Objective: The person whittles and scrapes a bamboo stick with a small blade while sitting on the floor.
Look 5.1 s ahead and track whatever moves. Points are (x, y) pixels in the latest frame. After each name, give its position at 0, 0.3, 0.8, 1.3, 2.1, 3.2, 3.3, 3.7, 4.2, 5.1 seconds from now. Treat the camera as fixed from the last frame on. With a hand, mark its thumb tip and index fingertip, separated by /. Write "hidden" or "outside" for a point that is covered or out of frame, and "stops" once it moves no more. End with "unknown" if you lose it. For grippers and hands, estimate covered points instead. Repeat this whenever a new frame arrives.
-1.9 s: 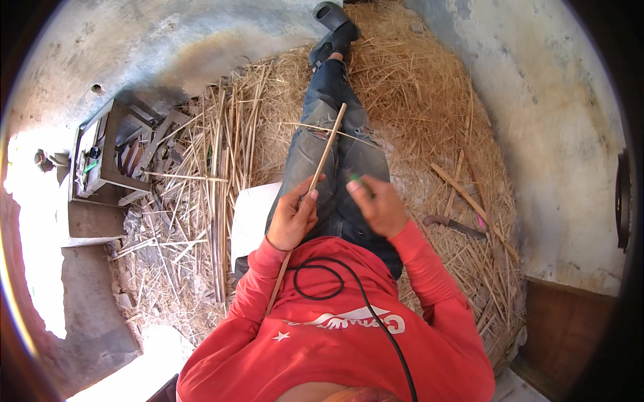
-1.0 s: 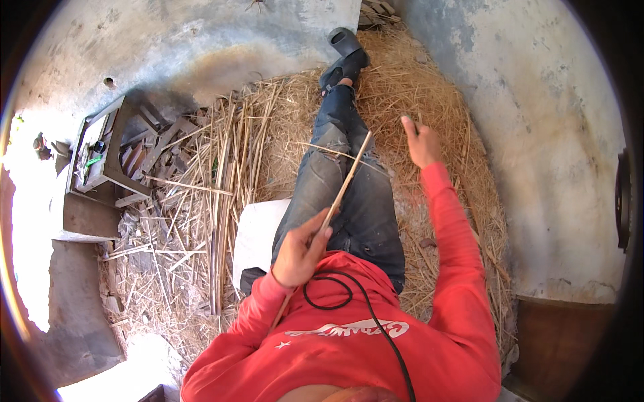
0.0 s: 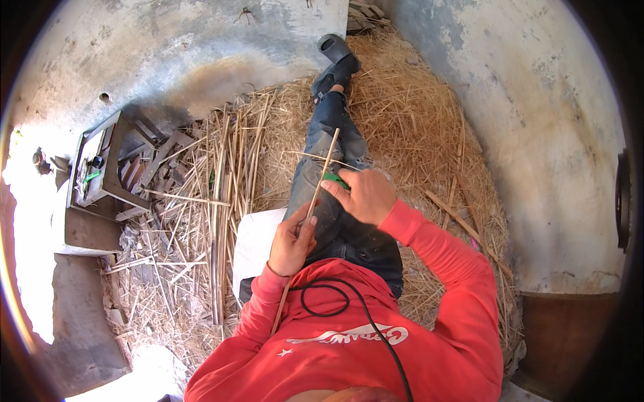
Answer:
long bamboo stick: (306, 222) (311, 227) (311, 227) (315, 231) (311, 228) (311, 231) (315, 232) (298, 224) (305, 219) (307, 237)
green utility knife: (336, 180) (352, 161) (335, 202) (373, 140) (330, 217) (347, 178) (353, 175) (331, 171) (328, 205) (344, 176)
left hand: (314, 221)/(316, 203) (318, 227)/(322, 210) (318, 225)/(322, 207) (321, 230)/(326, 214) (318, 231)/(321, 214) (319, 227)/(329, 215) (319, 232)/(330, 220) (306, 220)/(318, 209) (305, 213)/(323, 205) (305, 224)/(316, 208)
right hand: (321, 198)/(344, 198) (334, 176)/(356, 180) (329, 199)/(352, 193) (357, 151)/(372, 160) (327, 210)/(347, 205) (333, 191)/(351, 193) (334, 193)/(354, 194) (332, 174)/(349, 179) (319, 207)/(339, 204) (331, 184)/(351, 187)

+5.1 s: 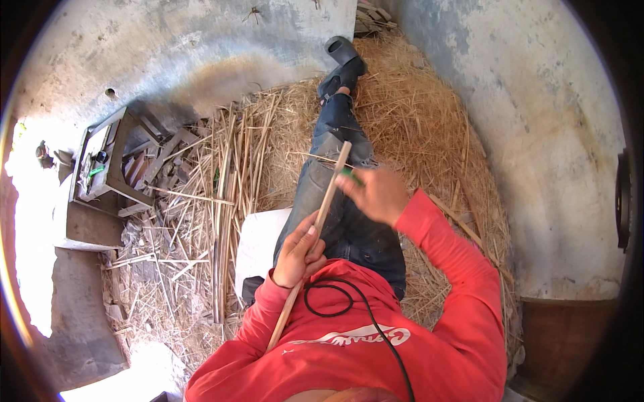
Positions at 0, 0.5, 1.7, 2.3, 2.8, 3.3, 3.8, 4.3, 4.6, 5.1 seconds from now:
long bamboo stick: (313, 236) (308, 237) (299, 227) (303, 229) (301, 228) (292, 218) (312, 211) (293, 217) (267, 211) (262, 216)
green utility knife: (351, 176) (373, 142) (341, 193) (323, 221) (322, 214) (360, 135) (368, 175) (411, 197) (375, 173) (363, 161)
left hand: (312, 223)/(323, 207) (303, 228)/(317, 210) (292, 217)/(309, 203) (296, 219)/(312, 207) (295, 221)/(313, 210) (288, 214)/(304, 192) (319, 214)/(324, 197) (288, 223)/(287, 213) (260, 220)/(260, 215) (252, 226)/(256, 219)
right hand: (338, 184)/(357, 187) (351, 154)/(370, 166) (332, 193)/(353, 194) (316, 224)/(338, 217) (320, 203)/(344, 196) (354, 135)/(366, 149) (351, 160)/(355, 170) (401, 176)/(401, 185) (375, 173)/(372, 182) (364, 154)/(367, 163)

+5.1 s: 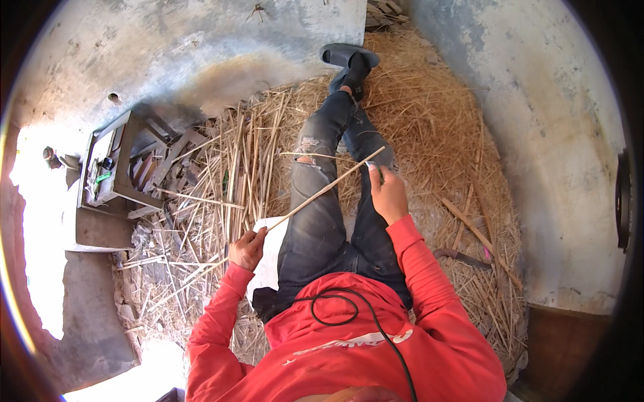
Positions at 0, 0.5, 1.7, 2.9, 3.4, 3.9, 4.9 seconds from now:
long bamboo stick: (272, 226) (275, 227) (293, 214) (299, 209) (299, 209) (307, 201) (309, 198)
green utility knife: (375, 171) (380, 156) (375, 167) (393, 140) (350, 177) (413, 133) (388, 135)
left hand: (261, 236)/(265, 230) (268, 237)/(271, 229) (299, 217)/(298, 209) (258, 249)/(253, 248) (267, 245)/(259, 246) (274, 237)/(267, 239) (277, 237)/(271, 241)
right hand: (376, 164)/(379, 172) (371, 158)/(374, 166) (368, 164)/(370, 174) (390, 138)/(392, 150) (341, 180)/(348, 192) (408, 132)/(413, 135) (385, 136)/(389, 135)

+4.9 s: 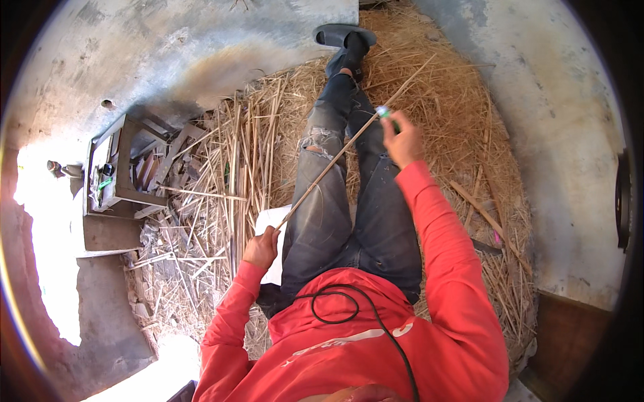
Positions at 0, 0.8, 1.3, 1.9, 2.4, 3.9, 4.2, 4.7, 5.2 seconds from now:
long bamboo stick: (310, 188) (323, 183) (320, 181) (319, 185) (318, 183) (319, 179) (321, 186) (334, 194) (338, 179)
green utility knife: (389, 120) (356, 168) (392, 119) (386, 125) (333, 177) (323, 202) (372, 178) (368, 185) (372, 172)
left hand: (279, 230)/(274, 234) (287, 229)/(282, 231) (284, 227)/(278, 228) (290, 224)/(284, 226) (300, 213)/(293, 217) (303, 209)/(295, 214) (305, 210)/(302, 224) (311, 234)/(313, 232) (300, 237)/(307, 232)
right hand: (386, 121)/(390, 119) (364, 161)/(367, 159) (389, 118)/(393, 116) (376, 129)/(380, 128) (339, 175)/(342, 172) (313, 205)/(324, 204) (350, 172)/(361, 171) (348, 173)/(352, 180) (351, 155)/(362, 170)

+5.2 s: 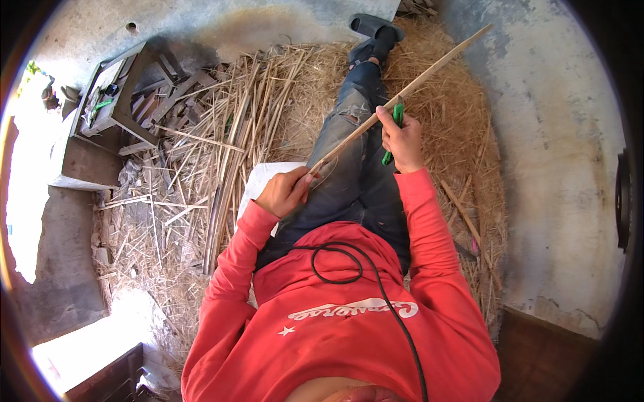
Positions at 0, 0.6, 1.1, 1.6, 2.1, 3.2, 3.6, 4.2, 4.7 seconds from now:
long bamboo stick: (362, 129) (388, 94) (372, 79) (374, 76) (354, 84) (360, 130) (357, 120) (361, 116) (340, 132)
green utility knife: (394, 129) (398, 119) (372, 119) (348, 129) (432, 87) (405, 95) (462, 98) (336, 167) (478, 104)
left hand: (311, 178)/(315, 178) (333, 151)/(342, 149) (331, 135)/(347, 129) (324, 136)/(338, 135) (297, 159)/(311, 159) (303, 193)/(311, 188) (300, 185)/(305, 183) (322, 172)/(318, 169) (289, 199)/(288, 204)
right hand: (380, 109)/(386, 125) (383, 98)/(378, 102) (368, 121)/(373, 130) (345, 128)/(360, 129) (427, 87)/(427, 99) (411, 92)/(414, 109) (459, 89)/(453, 103) (329, 171)/(344, 172) (469, 95)/(465, 107)

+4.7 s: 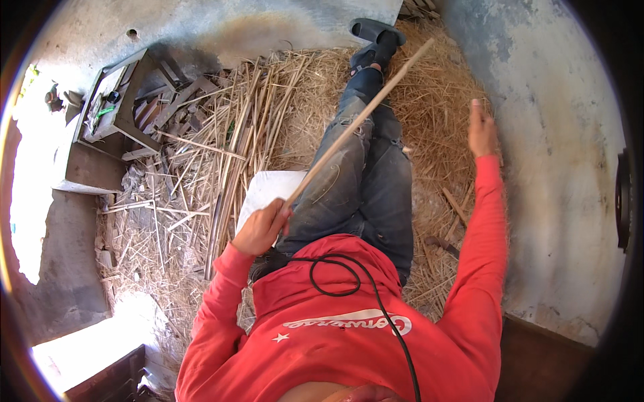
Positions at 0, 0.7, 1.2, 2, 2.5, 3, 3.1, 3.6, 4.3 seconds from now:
long bamboo stick: (337, 144) (346, 120) (321, 125) (325, 146) (315, 175) (315, 178) (314, 178) (305, 167) (315, 158)
green utility knife: (479, 112) (326, 167) (479, 97) (340, 151) (395, 114) (379, 131) (377, 129) (454, 112) (335, 159)
left hand: (286, 211)/(285, 215) (306, 177)/(302, 177) (270, 197)/(267, 212) (312, 166)/(309, 168) (299, 195)/(296, 197) (299, 200)/(296, 202) (294, 204)/(292, 206) (272, 204)/(272, 207) (312, 168)/(308, 164)
right hand: (470, 103)/(466, 114) (320, 170)/(339, 169) (474, 88)/(465, 98) (337, 150)/(353, 158) (378, 123)/(387, 135) (368, 136)/(381, 146) (372, 127)/(385, 137) (453, 87)/(438, 103) (326, 161)/(343, 167)

